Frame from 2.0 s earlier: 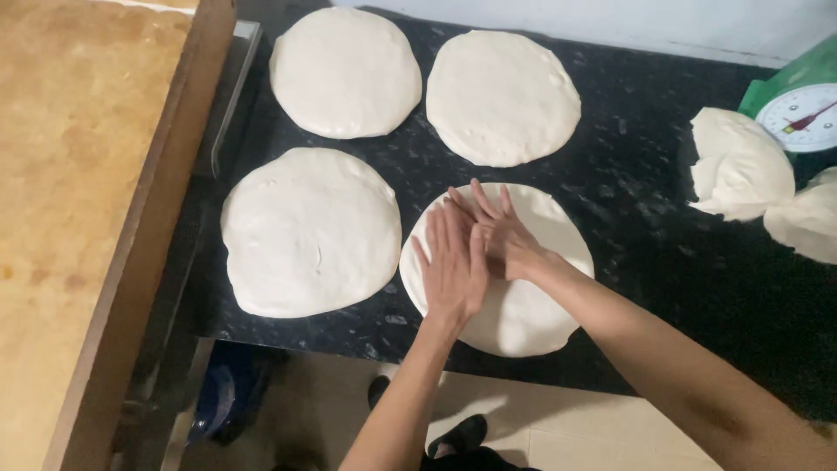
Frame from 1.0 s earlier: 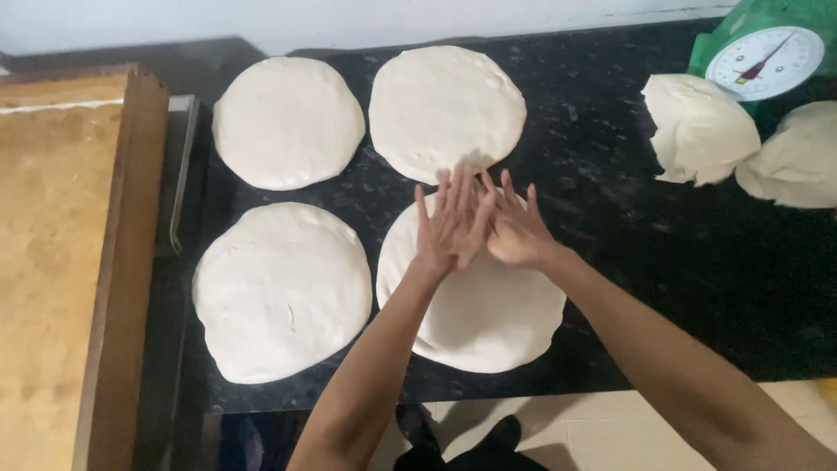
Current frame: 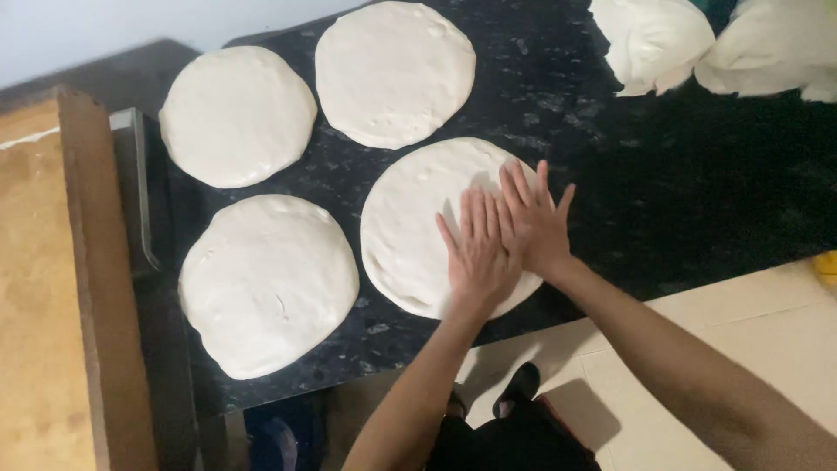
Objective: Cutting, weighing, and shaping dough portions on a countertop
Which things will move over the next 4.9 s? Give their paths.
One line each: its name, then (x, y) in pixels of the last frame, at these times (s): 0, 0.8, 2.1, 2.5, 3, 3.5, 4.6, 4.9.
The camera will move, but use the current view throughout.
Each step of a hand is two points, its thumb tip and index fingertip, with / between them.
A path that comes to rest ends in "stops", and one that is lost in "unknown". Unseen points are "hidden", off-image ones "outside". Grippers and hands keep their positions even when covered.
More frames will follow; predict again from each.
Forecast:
yellow-green plastic dough scraper: hidden hidden outside outside outside outside (657, 44) (751, 30)
small dough portion: (650, 42) (650, 42) (650, 42) (650, 42) (650, 42) (653, 32) (647, 124) (649, 105)
left hand: (520, 239)/(491, 197) (461, 282)/(441, 243) (738, 100)/(687, 81) outside outside outside (752, 57)/(697, 35) (744, 39)/(712, 2)
right hand: (501, 212)/(500, 172) (472, 252)/(470, 212) outside outside outside outside (667, 48)/(670, 50) (744, 17)/(768, 26)

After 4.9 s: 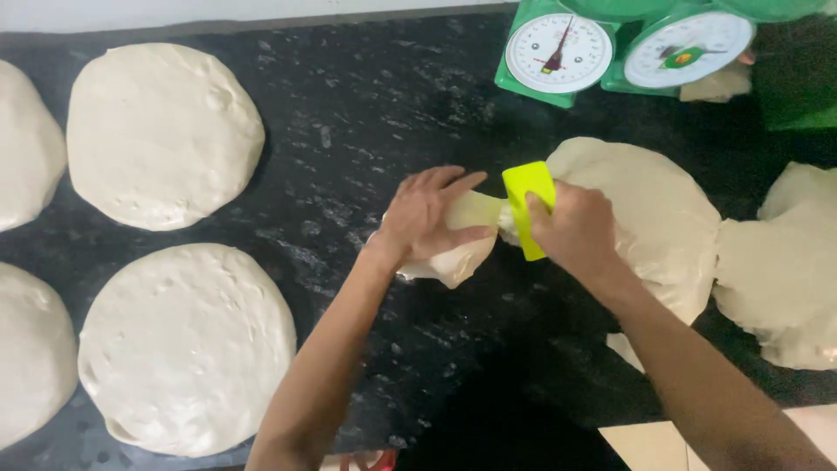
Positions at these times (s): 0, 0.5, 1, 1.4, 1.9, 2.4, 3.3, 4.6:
yellow-green plastic dough scraper: (531, 208) (464, 202) (546, 269) outside outside outside (664, 117) (616, 171)
small dough portion: (447, 239) (385, 255) (434, 237) outside outside outside stops
large dough portion: (641, 220) (641, 220) (641, 220) (641, 220) (641, 220) (641, 220) (620, 211) (572, 243)
green kitchen scale with dark red needle: (562, 39) (562, 39) (562, 39) (562, 39) (562, 39) (587, 8) (542, 48) (542, 48)
left hand: (492, 237)/(486, 175) (404, 238)/(352, 197) (464, 285)/(456, 213) outside outside (614, 40)/outside (624, 152)/(587, 140) (623, 184)/(575, 189)
right hand: (525, 193)/(549, 208) (467, 190)/(470, 199) (534, 253)/(523, 243) outside outside outside (650, 116)/(670, 107) (616, 193)/(620, 193)

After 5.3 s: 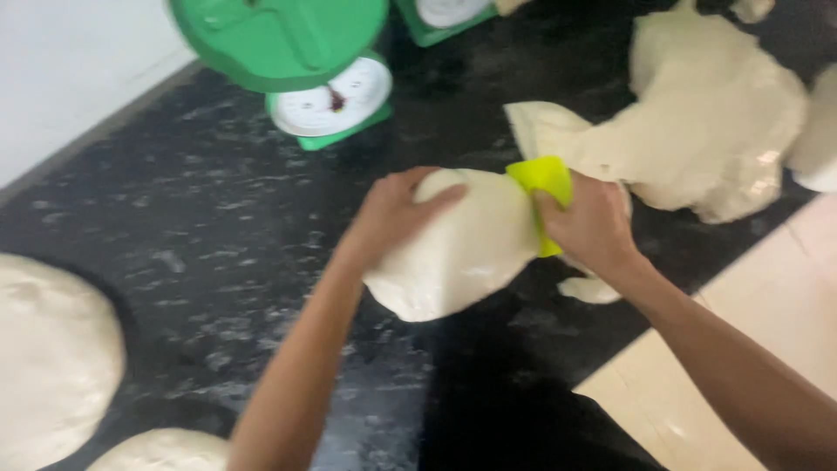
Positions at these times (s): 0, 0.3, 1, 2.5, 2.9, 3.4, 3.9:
yellow-green plastic dough scraper: (541, 199) (440, 228) (433, 228) (490, 206) (490, 206) (490, 206) (514, 188)
large dough portion: (452, 243) (398, 290) (381, 317) (331, 98) outside outside outside
left hand: (466, 192)/(447, 176) (358, 267)/(345, 250) (338, 316)/(277, 280) (184, 184)/(43, 78) outside (67, 12)/outside (439, 251)/(417, 232)
right hand: (540, 192)/(562, 202) (446, 249)/(454, 243) (433, 224)/(443, 208) outside outside (499, 1)/outside (499, 195)/(518, 158)

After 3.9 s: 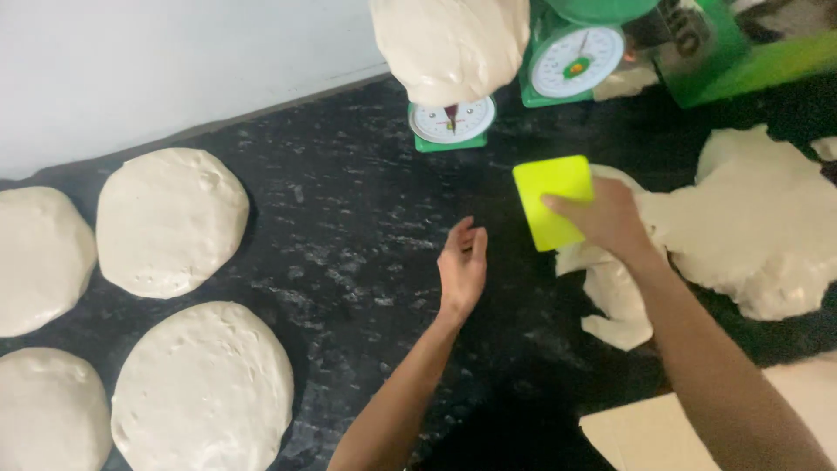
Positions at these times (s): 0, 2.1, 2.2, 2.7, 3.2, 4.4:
yellow-green plastic dough scraper: (555, 201) (599, 266) (610, 255) (562, 261) (573, 204) (672, 200)
large dough portion: (450, 42) (536, 93) (535, 114) (535, 114) (535, 114) outside
tiny dough scrap: hidden hidden hidden (520, 260) (510, 277) hidden
left hand: (484, 229)/(472, 220) (489, 63)/(477, 3) (511, 94)/(512, 34) (531, 276)/(521, 244) (518, 290)/(515, 262) outside
right hand: (543, 208)/(569, 192) (595, 258)/(611, 265) (603, 247)/(621, 259) (557, 254)/(580, 252) (574, 197)/(587, 184) outside

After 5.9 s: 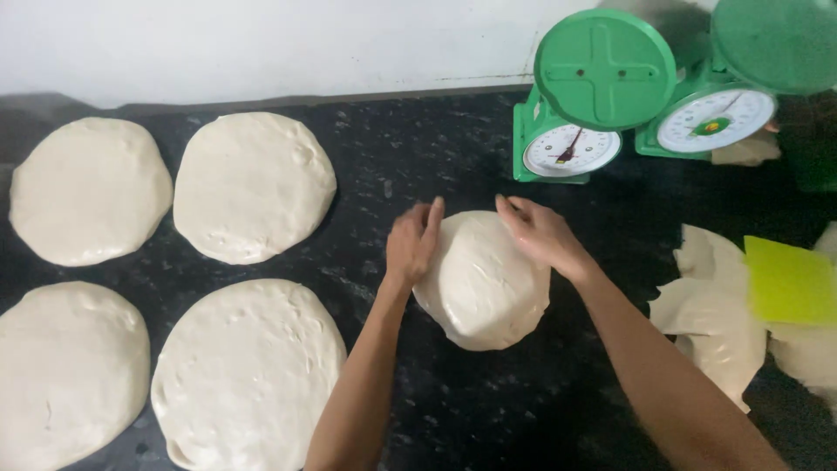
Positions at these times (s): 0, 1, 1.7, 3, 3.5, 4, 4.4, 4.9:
large dough portion: (483, 279) (491, 281) (489, 281) (483, 303) (486, 305) (447, 221) (422, 178) (414, 171)
left hand: (440, 196)/(437, 215) (423, 321)/(412, 318) (445, 233)/(448, 242) (459, 244)/(450, 271) (434, 291)/(426, 309) (409, 169)/(411, 188) (371, 140)/(335, 132) (409, 136)/(397, 108)
right hand: (489, 200)/(502, 209) (660, 98)/(643, 99) (535, 261)/(535, 280) (461, 240)/(474, 252) (502, 264)/(509, 232) (459, 179)/(474, 187) (462, 147)/(482, 135) (389, 167)/(378, 120)

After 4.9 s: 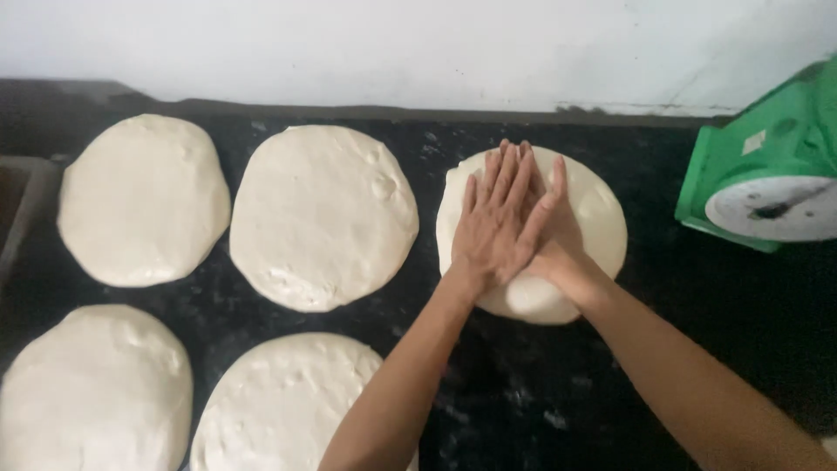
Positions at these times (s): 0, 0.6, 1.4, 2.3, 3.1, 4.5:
large dough portion: (534, 233) (542, 234) (530, 204) (527, 210) (538, 234) (534, 219)
left hand: (551, 201)/(528, 155) (586, 212)/(538, 163) (491, 146)/(469, 124) (522, 199)/(502, 162) (574, 278)/(555, 232) (504, 164)/(484, 128)
right hand: (497, 221)/(494, 163) (550, 221)/(542, 161) (498, 145)/(488, 120) (501, 143)/(495, 114) (569, 237)/(573, 189) (485, 160)/(489, 119)

